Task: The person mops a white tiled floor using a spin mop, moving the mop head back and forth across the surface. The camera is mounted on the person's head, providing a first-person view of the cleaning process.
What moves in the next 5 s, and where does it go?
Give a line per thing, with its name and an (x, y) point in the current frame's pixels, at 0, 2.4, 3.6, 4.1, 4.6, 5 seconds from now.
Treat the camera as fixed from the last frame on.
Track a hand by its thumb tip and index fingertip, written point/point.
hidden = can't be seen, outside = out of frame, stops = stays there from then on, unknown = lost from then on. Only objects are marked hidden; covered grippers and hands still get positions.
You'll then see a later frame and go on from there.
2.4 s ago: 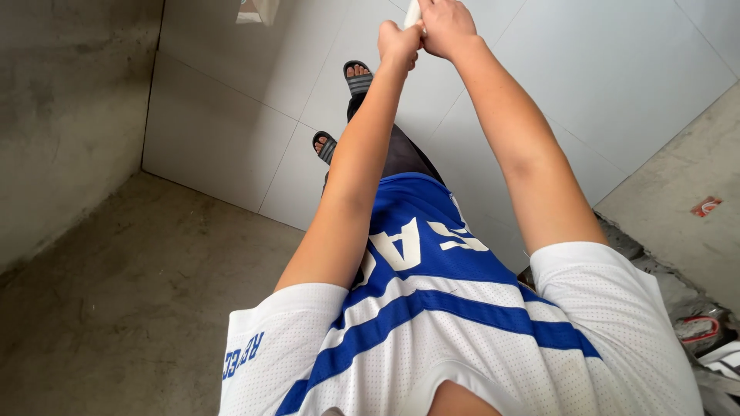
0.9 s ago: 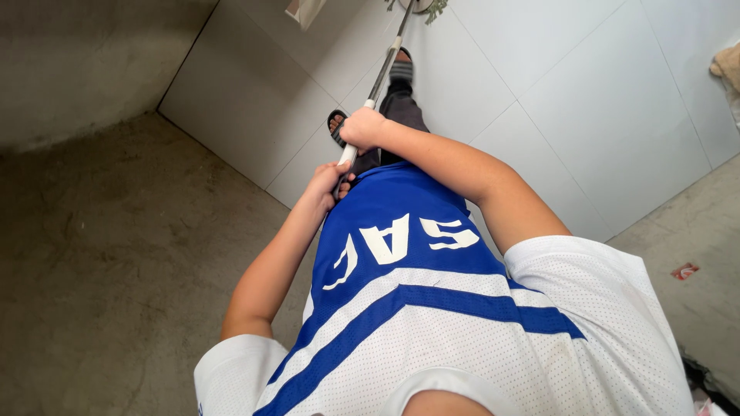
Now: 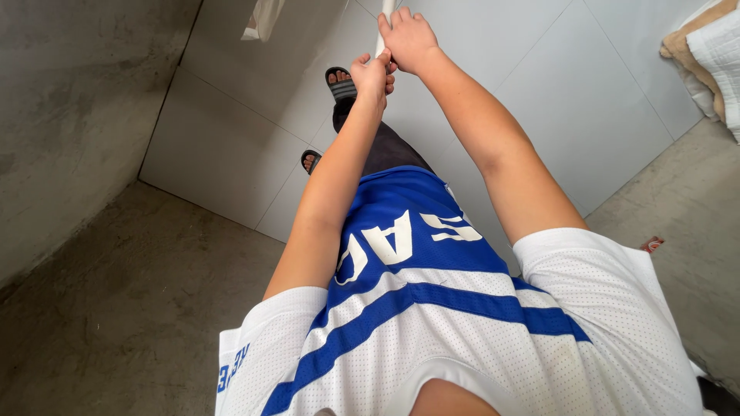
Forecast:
spin mop with white-gripped metal handle and green head: (387, 9) (322, 105) (304, 207) (295, 119) (292, 145) (284, 226)
left hand: (386, 50)/(369, 55) (326, 110)/(330, 117) (323, 271)/(322, 259) (306, 175)/(313, 173) (302, 197)/(310, 194) (307, 280)/(315, 279)
right hand: (393, 54)/(381, 14) (331, 92)/(322, 86) (331, 259)/(316, 258) (319, 159)/(317, 157) (315, 179)/(309, 176) (311, 258)/(307, 258)

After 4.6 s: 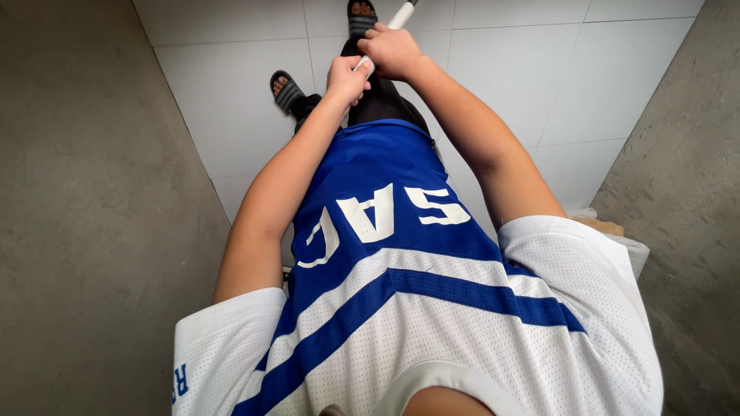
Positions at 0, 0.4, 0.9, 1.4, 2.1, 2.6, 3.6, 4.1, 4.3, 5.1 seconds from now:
spin mop with white-gripped metal handle and green head: (406, 10) (308, 68) (271, 91) (345, 47) (340, 30) (232, 125) (302, 60) (309, 55) (289, 80) (276, 96)
left hand: (366, 62)/(374, 68) (269, 142)/(278, 149) (248, 163)/(240, 152) (330, 84)/(325, 71) (328, 71)/(316, 60) (223, 194)/(219, 181) (283, 154)/(284, 131) (281, 147)/(269, 121) (257, 176)/(243, 151) (206, 196)/(197, 186)
right hand: (370, 64)/(370, 55) (280, 128)/(277, 124) (235, 156)/(249, 146) (310, 82)/(320, 79) (308, 68)/(317, 67) (229, 185)/(209, 180) (272, 127)/(276, 124) (274, 126)/(274, 120) (254, 151)/(254, 148) (230, 166)/(222, 154)

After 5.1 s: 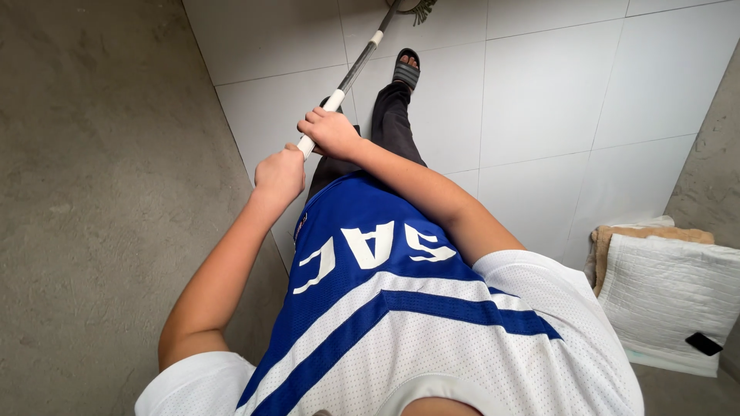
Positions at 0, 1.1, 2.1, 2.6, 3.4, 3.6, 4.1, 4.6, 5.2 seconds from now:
spin mop with white-gripped metal handle and green head: (356, 69) outside (440, 109) (516, 130) (478, 176) (446, 181) (419, 196) (473, 229) (480, 248)
left hand: (295, 167)/(286, 159) (424, 85)/(419, 73) (349, 169)/(347, 151) (433, 173)/(436, 157) (397, 181)/(398, 175) (354, 179)/(359, 175) (339, 185)/(347, 176) (411, 228)/(427, 224) (418, 253)/(438, 247)
right hand: (311, 145)/(307, 131) (426, 49)/(434, 49) (365, 135)/(362, 115) (435, 140)/(442, 135) (407, 172)/(411, 158) (367, 173)/(374, 160) (355, 187)/(365, 177) (417, 217)/(425, 207) (425, 227)/(433, 218)

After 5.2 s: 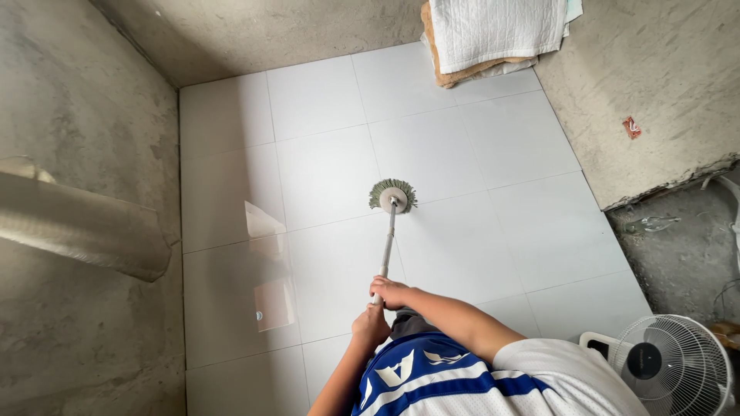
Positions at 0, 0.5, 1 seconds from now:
spin mop with white-gripped metal handle and green head: (387, 251) (372, 309) (391, 296)
left hand: (381, 323)/(380, 299) (337, 399)/(342, 384) (376, 379)/(372, 357)
right hand: (377, 305)/(369, 297) (352, 374)/(337, 369) (374, 350)/(359, 349)

